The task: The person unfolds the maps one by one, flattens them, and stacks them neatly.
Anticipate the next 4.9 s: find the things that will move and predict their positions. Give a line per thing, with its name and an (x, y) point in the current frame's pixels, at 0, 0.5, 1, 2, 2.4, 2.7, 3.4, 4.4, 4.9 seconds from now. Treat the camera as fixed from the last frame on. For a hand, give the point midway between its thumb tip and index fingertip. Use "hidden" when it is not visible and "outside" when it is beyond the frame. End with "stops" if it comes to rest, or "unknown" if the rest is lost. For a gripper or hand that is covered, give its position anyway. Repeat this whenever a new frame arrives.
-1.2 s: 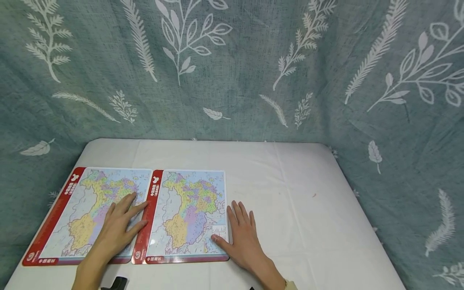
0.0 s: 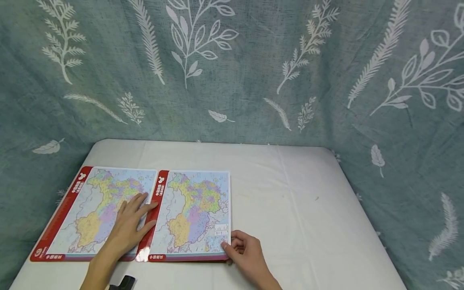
folding China map with red border: (187, 216) (187, 215) (187, 215) (196, 209) (206, 208) (214, 206) (234, 206) (248, 208) (252, 208)
right hand: (228, 238) (231, 235) (230, 242) (246, 234) (260, 231) (274, 229) (315, 224) (342, 225) (357, 227)

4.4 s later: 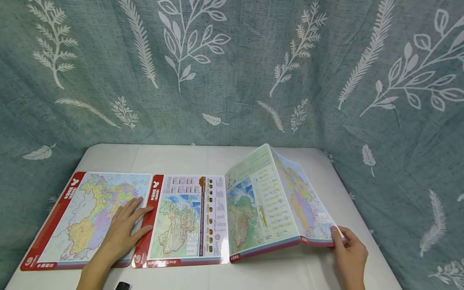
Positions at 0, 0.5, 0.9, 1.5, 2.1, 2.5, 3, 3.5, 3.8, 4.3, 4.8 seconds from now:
folding China map with red border: (243, 209) (248, 210) (254, 212) (257, 215) stops
left hand: (162, 215) (162, 215) (162, 214) (162, 215) (162, 215) (162, 215) (160, 212) (156, 210) (154, 210) (146, 209) (136, 209)
right hand: (336, 224) (350, 226) (353, 226) (365, 232) (365, 235) (367, 236) (345, 227) (308, 217) (285, 214) (262, 214) (237, 209)

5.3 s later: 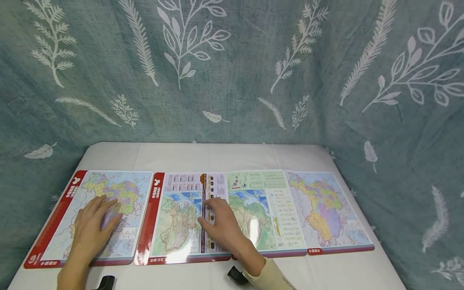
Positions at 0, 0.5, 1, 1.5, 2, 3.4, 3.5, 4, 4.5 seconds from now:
folding China map with red border: (91, 218) (91, 218) (91, 218) (91, 218) (93, 218) (114, 220) (117, 220) (135, 218) (151, 218)
left hand: (128, 207) (121, 208) (99, 209) (78, 217) (79, 217) (96, 214) (98, 213) (113, 211) (131, 211)
right hand: (208, 208) (175, 218) (159, 225) (156, 229) (155, 230) (163, 231) (166, 230) (181, 224) (198, 223)

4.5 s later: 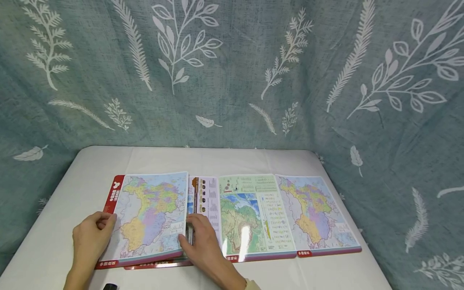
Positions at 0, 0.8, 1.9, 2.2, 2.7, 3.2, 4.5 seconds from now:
folding China map with red border: (142, 220) (164, 221) (177, 220) (176, 219) (175, 218) (177, 217) (179, 217)
left hand: (122, 214) (144, 216) (157, 215) (156, 216) (158, 216) (153, 215) (154, 222)
right hand: (190, 225) (211, 229) (222, 230) (223, 228) (219, 226) (218, 238) (221, 239)

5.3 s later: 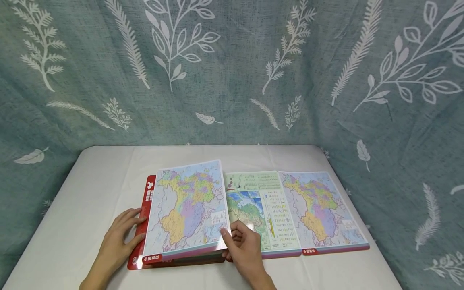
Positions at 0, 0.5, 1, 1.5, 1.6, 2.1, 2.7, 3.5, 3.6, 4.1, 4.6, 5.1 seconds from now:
folding China map with red border: (183, 212) (187, 210) (196, 208) (203, 207) (205, 206) (211, 206) (218, 205) (228, 205) (229, 206) (234, 206) (239, 207) (243, 207)
right hand: (229, 230) (236, 224) (251, 220) (261, 223) (263, 222) (272, 222) (288, 219) (305, 218) (307, 218) (320, 220) (329, 223) (345, 225)

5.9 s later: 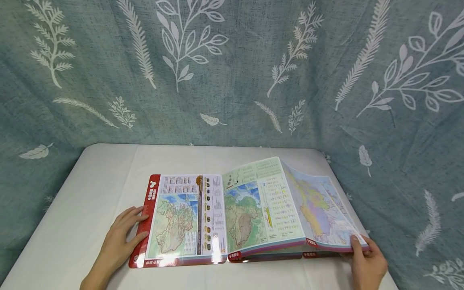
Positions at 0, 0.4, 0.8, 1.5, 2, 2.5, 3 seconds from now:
right hand: (358, 232) (366, 237) (363, 236) (364, 240) (366, 240) stops

